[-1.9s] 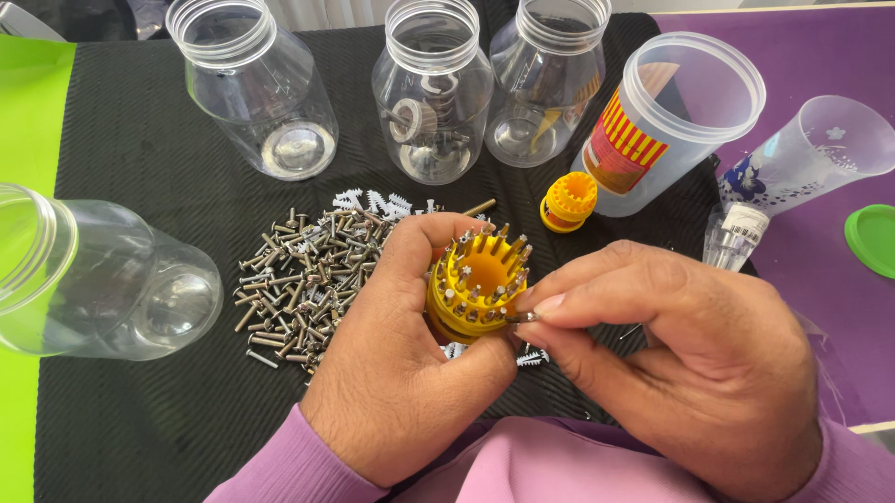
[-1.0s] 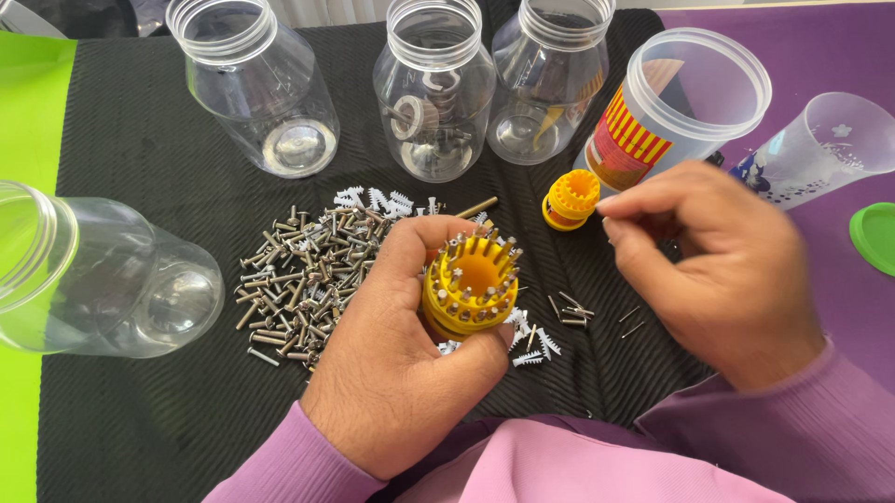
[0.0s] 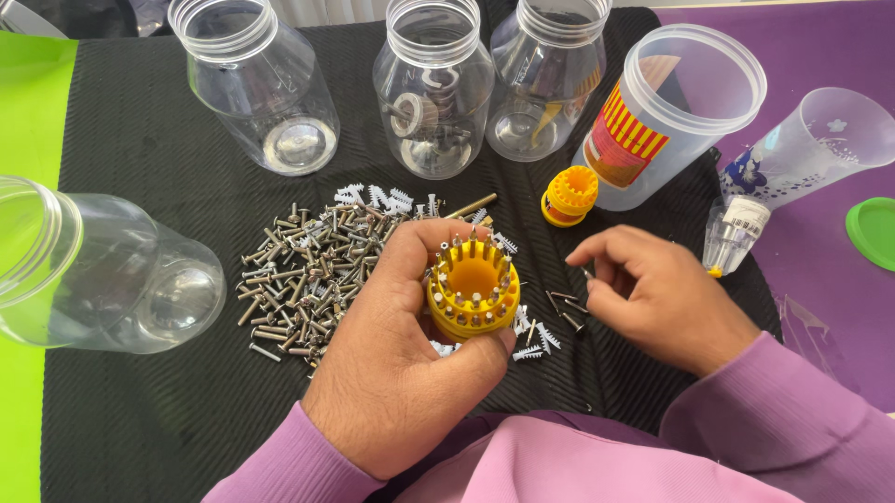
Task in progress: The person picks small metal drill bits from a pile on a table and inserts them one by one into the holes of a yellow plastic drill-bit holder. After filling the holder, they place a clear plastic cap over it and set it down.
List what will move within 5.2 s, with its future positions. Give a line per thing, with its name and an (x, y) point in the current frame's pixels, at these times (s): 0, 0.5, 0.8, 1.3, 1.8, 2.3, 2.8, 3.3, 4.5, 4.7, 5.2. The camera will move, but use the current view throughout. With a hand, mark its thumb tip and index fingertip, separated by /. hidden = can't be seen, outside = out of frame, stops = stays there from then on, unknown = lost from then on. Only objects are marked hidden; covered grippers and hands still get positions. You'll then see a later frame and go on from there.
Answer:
yellow bit holder with orange label: (473, 291) (480, 292) (483, 297) (481, 303) (475, 298) (467, 299) (470, 300) (467, 309) (476, 311) stops
small metal bit: (586, 272) (533, 304) (538, 310) (524, 302) hidden hidden hidden hidden hidden hidden hidden
small metal bit: (575, 306) (575, 306) (575, 306) (575, 306) (575, 306) (575, 306) (571, 309) (581, 292) (526, 314) stops
left hand: (510, 331)/(484, 243) (511, 349)/(496, 242) (515, 354)/(501, 248) (509, 355)/(497, 255) (502, 351)/(493, 258) (484, 349)/(487, 253) (484, 349)/(487, 260) (523, 358)/(475, 264) (525, 356)/(482, 262) stops
right hand: (587, 289)/(583, 268) (561, 342)/(555, 316) (560, 339)/(568, 298) (543, 337)/(540, 301) (561, 343)/(547, 308) (582, 332)/(579, 305) (571, 321)/(584, 312) (588, 307)/(598, 298) (555, 333)/(538, 308) (545, 341)/(544, 304) (538, 341)/(546, 303)

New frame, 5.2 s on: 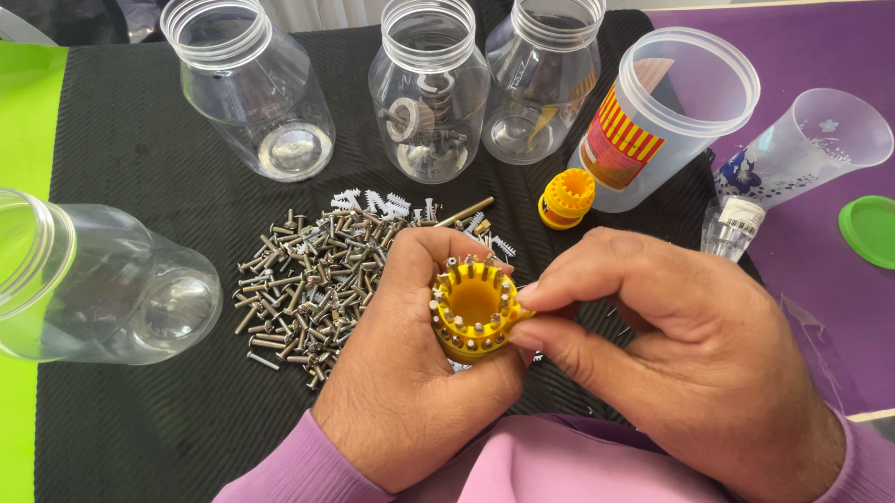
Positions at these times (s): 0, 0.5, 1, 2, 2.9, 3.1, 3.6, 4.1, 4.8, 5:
yellow bit holder with orange label: (474, 310) (461, 300) (471, 291) (464, 291) (470, 297) (470, 297) (476, 295) (462, 303) (476, 295) (477, 296)
small metal bit: (559, 296) (559, 296) (559, 296) (568, 261) (516, 305) (511, 306) (507, 319) hidden hidden hidden
small metal socket bit: (568, 322) (568, 322) (568, 322) (568, 322) (568, 322) (568, 322) (568, 322) (568, 322) (569, 302) (569, 297)
left hand: (523, 358)/(484, 264) (514, 337)/(450, 251) (494, 340)/(486, 238) (483, 340)/(472, 248) (483, 348)/(471, 241) (485, 349)/(473, 237) (500, 341)/(476, 238) (520, 343)/(452, 263) (515, 341)/(483, 251) (516, 342)/(483, 254)
right hand: (535, 340)/(543, 303) (577, 274)/(583, 233) (568, 309)/(572, 295) (587, 266)/(581, 258) (529, 327)/(535, 300) (525, 332)/(533, 302) (517, 336)/(539, 315) (577, 298)/(582, 280) (565, 314)/(575, 304) (564, 317)/(575, 307)

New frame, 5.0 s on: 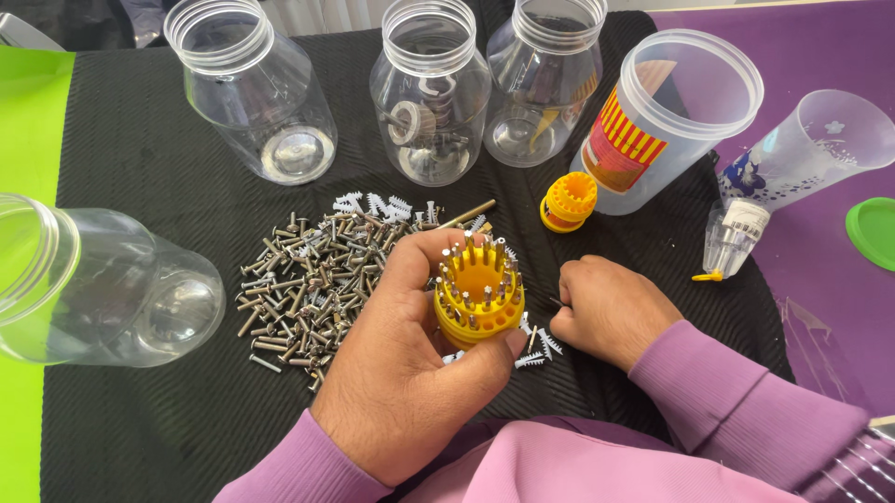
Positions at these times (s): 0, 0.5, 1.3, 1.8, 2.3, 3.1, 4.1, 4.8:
yellow bit holder with orange label: (478, 295) (481, 293) (482, 291) (486, 289) (494, 291) (428, 300) (449, 301) (449, 303)
small metal socket bit: (573, 296) (572, 283) (564, 282) (562, 289) (522, 316) hidden hidden hidden
left hand: (516, 341)/(484, 253) (518, 341)/(486, 251) (522, 334)/(492, 252) (526, 333)/(495, 249) (529, 333)/(495, 247) (463, 331)/(435, 261) (481, 338)/(457, 270) unknown
right hand: (566, 316)/(578, 306) (575, 303)/(568, 268) (574, 308)/(557, 269) (580, 316)/(600, 271) (535, 338)/(547, 307) (543, 275)/(537, 254) (522, 306)/(521, 289) (538, 300)/(545, 287)

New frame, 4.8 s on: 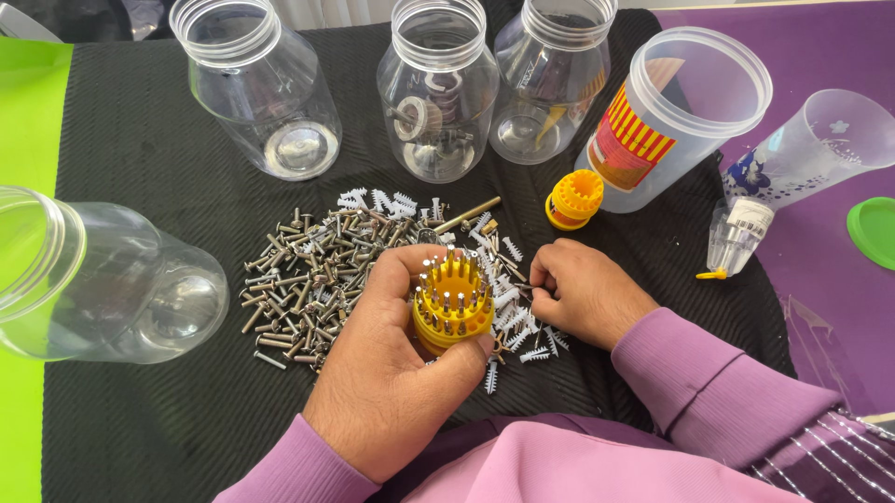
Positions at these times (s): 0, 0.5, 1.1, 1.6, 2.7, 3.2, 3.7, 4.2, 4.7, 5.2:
yellow bit holder with orange label: (448, 303) (448, 305) (458, 298) (474, 292) (481, 294) (445, 304) (453, 309) (460, 301) (475, 283) (477, 285)
small metal bit: hidden (532, 282) (552, 260) (522, 303) hidden hidden hidden hidden hidden hidden
small metal bit: hidden hidden hidden hidden hidden (520, 272) (533, 266) (546, 260) (547, 261) (522, 294)
right hand: (537, 299)/(544, 286) (541, 293)/(550, 280) (553, 285)/(554, 247) (553, 330)/(549, 303) (557, 314)/(565, 270) (539, 281)/(536, 264) (525, 292)/(535, 283) (557, 280)/(558, 270) (575, 286)/(553, 255) (542, 320)/(553, 294)

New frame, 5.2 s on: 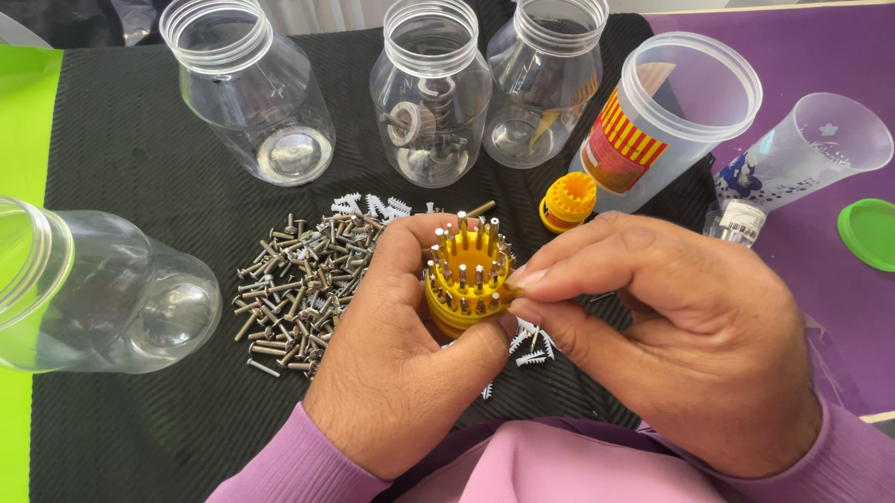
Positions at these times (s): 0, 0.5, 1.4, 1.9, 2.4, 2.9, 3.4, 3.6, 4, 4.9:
yellow bit holder with orange label: (468, 284) (467, 286) (468, 292) (495, 292) (485, 296) (486, 310) (489, 312) (489, 314) (492, 311) (520, 346)
clear plastic cap with yellow loop: (736, 225) (736, 225) (751, 231) (672, 249) (635, 246) (599, 249) (599, 247) (603, 250) (568, 284) (642, 319)
left hand: (505, 323)/(475, 247) (503, 332)/(477, 254) (506, 336)/(483, 251) (532, 347)/(506, 235) (526, 354)/(506, 240) (531, 361)/(523, 253) (536, 364)/(534, 254) (537, 365)/(538, 252) (535, 367)/(535, 253) (582, 435)/(578, 293)
right hand: (532, 317)/(542, 291) (581, 276)/(583, 235) (723, 262)/(749, 235) (731, 277)/(754, 152) (697, 290)/(736, 109) (648, 288)/(684, 134) (663, 227)/(678, 101) (668, 277)/(701, 133) (598, 340)/(651, 181) (752, 323)/(699, 254)

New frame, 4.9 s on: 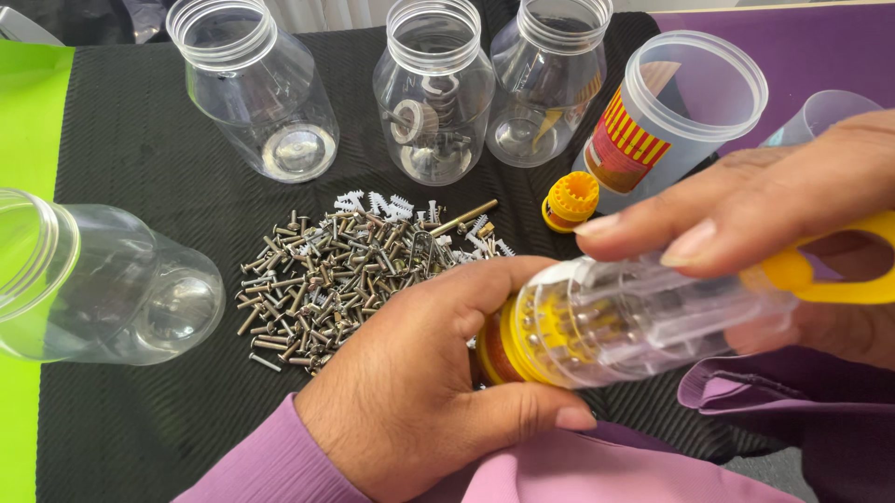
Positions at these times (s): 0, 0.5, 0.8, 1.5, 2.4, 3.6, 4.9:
yellow bit holder with orange label: (526, 341) (541, 347) (537, 323) (557, 310) (558, 311) (541, 212) (534, 164)
clear plastic cap with yellow loop: (650, 314) (693, 318) (684, 253) (689, 216) (722, 229) (718, 89) (643, 44)
left hand: (588, 429)/(585, 290) (608, 441)/(615, 300) (612, 422)/(601, 261) (647, 398)/(618, 244) (668, 418)/(632, 255) (585, 222)/(570, 133) (459, 52)/(572, 106)
right hand: (760, 320)/(708, 250) (777, 417)/(685, 257) (674, 375)/(627, 195) (683, 325)/(647, 122) (728, 325)/(648, 150) (714, 200)/(685, 44) (676, 134)/(620, 28)

